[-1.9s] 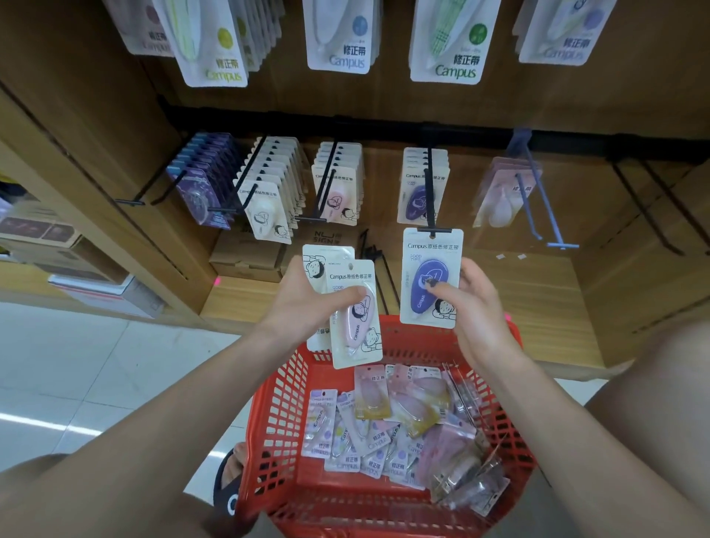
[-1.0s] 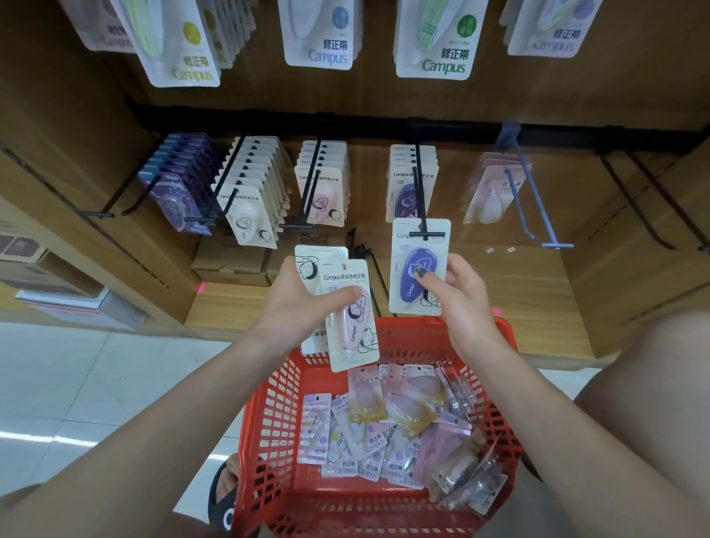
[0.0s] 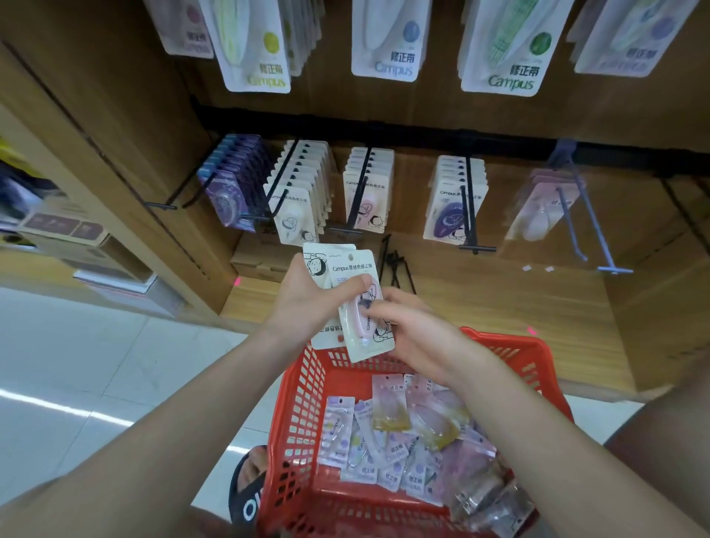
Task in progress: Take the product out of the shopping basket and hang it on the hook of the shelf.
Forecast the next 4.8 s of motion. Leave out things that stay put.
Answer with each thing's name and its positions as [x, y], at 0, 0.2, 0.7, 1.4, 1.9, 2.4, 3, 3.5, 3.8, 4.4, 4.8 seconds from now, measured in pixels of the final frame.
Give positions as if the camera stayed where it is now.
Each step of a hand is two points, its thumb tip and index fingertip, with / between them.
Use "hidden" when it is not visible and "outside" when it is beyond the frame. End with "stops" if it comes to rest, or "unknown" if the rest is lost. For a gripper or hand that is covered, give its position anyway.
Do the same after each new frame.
pink cartoon correction tape pack: [364, 307] [360, 298] [323, 312] [320, 301] [349, 287] [349, 273] [353, 270] [357, 245] [366, 212] stops
white cartoon correction tape pack: [326, 288] [316, 295] [271, 282] [282, 332] [262, 264] [269, 260] [280, 246] [289, 227] stops
left hand: [370, 281]/[348, 260] [342, 270]/[325, 257] [287, 284]/[257, 245] [278, 339]/[292, 316] [267, 283]/[264, 253] [277, 272]/[273, 252] [281, 259]/[280, 237] [285, 236]/[275, 227] [291, 234]/[286, 228] [314, 279]/[286, 270] [394, 407]/[371, 385]
right hand: [359, 307]/[349, 298] [352, 305]/[350, 292] [325, 316]/[325, 309] [332, 313]/[333, 292] [348, 302]/[348, 283] [347, 281]/[350, 267] [351, 282]/[352, 269] [355, 256]/[354, 250] [361, 219]/[379, 227] [434, 319]/[439, 306] [444, 420]/[449, 399]

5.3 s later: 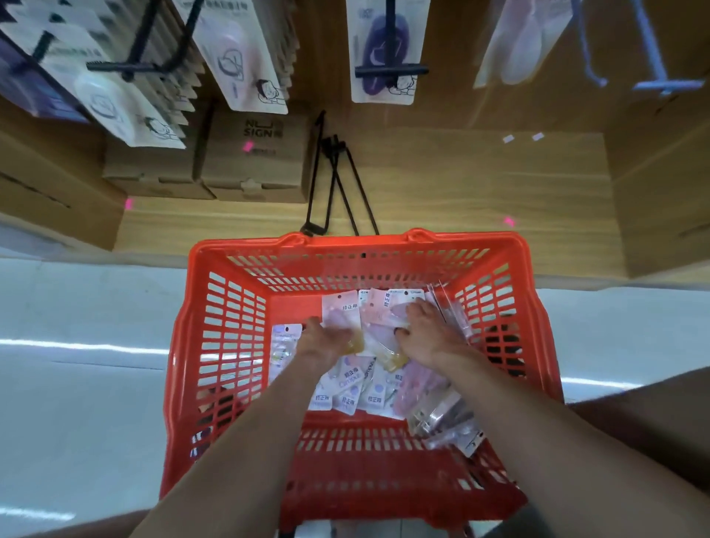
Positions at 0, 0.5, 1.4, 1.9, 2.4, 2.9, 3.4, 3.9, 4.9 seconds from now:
pink-yellow correction tape pack: [343, 322] [327, 334] [324, 351] [330, 347] [351, 327] [362, 276] [408, 199] [430, 182] hidden
pink-yellow correction tape pack: [380, 336] [380, 336] [368, 367] [381, 357] [383, 338] [392, 299] [447, 222] [472, 195] [477, 174]
pink-yellow correction tape pack: [394, 322] [391, 332] [362, 370] [395, 358] [412, 352] [472, 311] [616, 191] [602, 164] [582, 12]
left hand: [352, 333]/[323, 324] [329, 343]/[318, 342] [330, 368]/[318, 359] [329, 365]/[323, 350] [366, 351]/[370, 334] [413, 285]/[406, 264] [463, 219]/[431, 182] [499, 199]/[450, 163] [514, 173]/[450, 156]
right hand: [398, 327]/[406, 310] [393, 341]/[405, 314] [359, 382]/[371, 358] [380, 357]/[385, 347] [406, 349]/[393, 328] [452, 312]/[435, 281] [558, 201]/[566, 158] [542, 184]/[556, 143] [530, 74]/[525, 101]

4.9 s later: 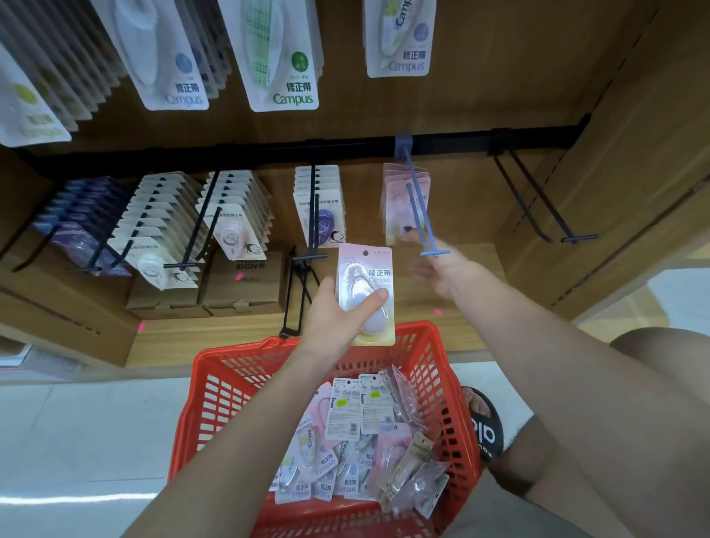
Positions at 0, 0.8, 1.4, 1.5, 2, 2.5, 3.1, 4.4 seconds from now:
pink-yellow correction tape pack: hidden [356, 289] [359, 285] [361, 284] [373, 268] [391, 280] [412, 275] [407, 223]
pink-yellow correction tape pack: [365, 295] [401, 296] [417, 273] [415, 257] [409, 218] [412, 213] [412, 213] hidden
left hand: [386, 292]/[361, 281] [354, 274]/[358, 298] [351, 266]/[352, 292] [351, 265]/[354, 289] [360, 253]/[368, 265] [380, 267]/[382, 284] [380, 216]/[374, 197] [389, 188]/[382, 169]
right hand: [402, 233]/[407, 244] [402, 314]/[398, 297] [413, 288]/[413, 275] [411, 272]/[415, 264] [412, 249]/[430, 240] [398, 290]/[413, 278] [419, 283]/[417, 260] [413, 232]/[437, 197]

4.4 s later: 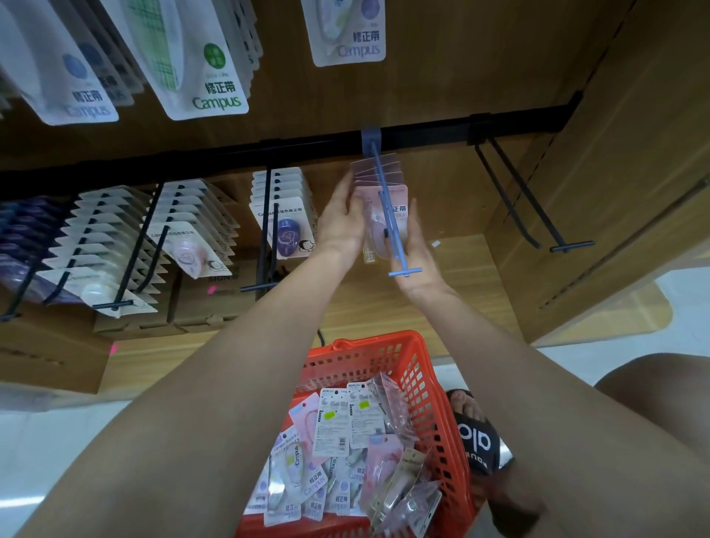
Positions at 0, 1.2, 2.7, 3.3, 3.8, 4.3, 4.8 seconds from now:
blue Campus correction tape pack: hidden hidden [367, 496] [371, 452] [363, 456] [323, 450] [287, 454]
lavender Campus correction tape pack: hidden [251, 467] [268, 481] [262, 471] [251, 484] [236, 491] [215, 507]
lavender Campus correction tape pack: hidden [287, 460] [291, 457] [290, 452] [282, 465] [266, 467] [239, 464]
left hand: [357, 190]/[350, 169] [297, 486]/[275, 459] [303, 468]/[290, 473] [300, 460]/[256, 462] [286, 476]/[241, 463] [270, 480]/[245, 469] [242, 476]/[226, 469]
right hand: [389, 237]/[413, 196] [382, 495]/[381, 494] [372, 501]/[371, 476] [375, 457]/[382, 436] [371, 459]/[366, 429] [319, 453]/[323, 442] [285, 460]/[277, 457]

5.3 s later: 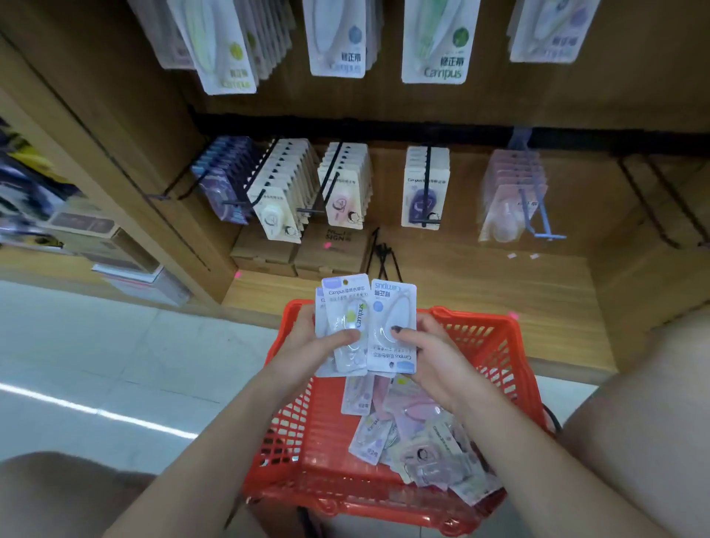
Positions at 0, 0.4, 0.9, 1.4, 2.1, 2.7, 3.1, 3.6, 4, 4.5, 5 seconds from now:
blue Campus correction tape pack: [393, 326] [381, 284] [377, 262] [384, 259] [354, 265] [407, 233] [434, 181] [439, 177] [442, 166] [435, 150] [439, 161]
lavender Campus correction tape pack: [325, 335] [287, 292] [257, 262] [276, 264] [373, 231] [609, 135] outside outside outside outside outside
lavender Campus correction tape pack: hidden hidden hidden hidden hidden hidden [470, 172] [477, 159] [481, 145] [476, 132] [489, 147]
lavender Campus correction tape pack: [348, 323] [336, 273] [329, 253] [332, 253] [344, 232] [401, 195] [427, 140] [431, 134] [433, 126] [428, 111] [434, 121]
left hand: [360, 335]/[339, 312] [340, 281]/[340, 253] [347, 244]/[342, 223] [356, 236]/[351, 218] [361, 240]/[380, 241] [422, 216]/[413, 193] [450, 160]/[447, 136] [455, 156]/[447, 139] [455, 144]/[448, 130] [443, 127]/[439, 97] [455, 132]/[435, 93]
right hand: [390, 337]/[394, 328] [377, 292]/[373, 275] [374, 268]/[368, 251] [384, 266]/[372, 251] [394, 273]/[398, 261] [485, 234]/[488, 217] [604, 96]/[615, 64] [619, 54]/[633, 25] [574, 27]/[581, 37] [523, 86]/[513, 122] [499, 171]/[489, 162]

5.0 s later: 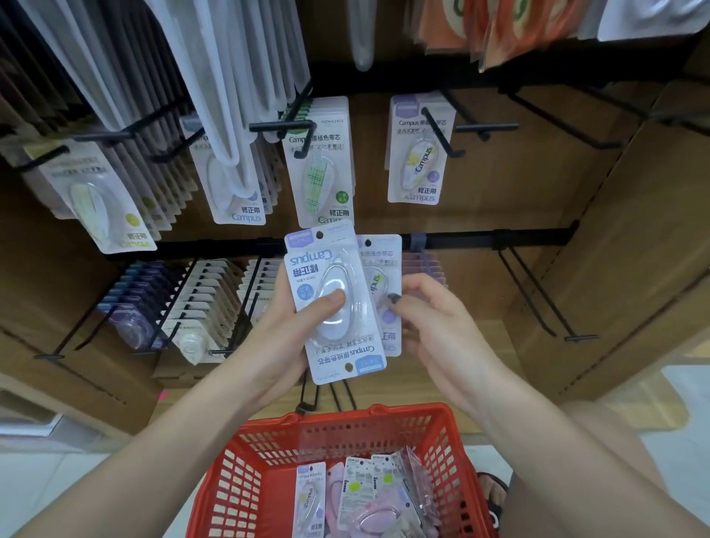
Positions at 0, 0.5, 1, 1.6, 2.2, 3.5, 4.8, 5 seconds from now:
blue Campus correction tape pack: [336, 312] [324, 307] [323, 309] [321, 305] [321, 304] [311, 302] [216, 277] [172, 251]
lavender Campus correction tape pack: [377, 294] [430, 261] [454, 230] [446, 218] [425, 168] [413, 144] stops
lavender Campus correction tape pack: [326, 277] [316, 277] [319, 276] [319, 275] [320, 276] [422, 252] [453, 230] [454, 231]
left hand: [344, 290]/[325, 249] [332, 296]/[314, 247] [332, 299]/[320, 251] [338, 293]/[318, 249] [330, 296]/[321, 254] [314, 281]/[311, 259] [196, 286]/[154, 297] [157, 274]/[113, 267]
right hand: [393, 306]/[383, 299] [426, 275]/[431, 259] [455, 245]/[464, 217] [447, 234]/[456, 213] [425, 181]/[431, 190] [433, 264]/[425, 252] [473, 231]/[464, 218] [475, 231]/[467, 223]

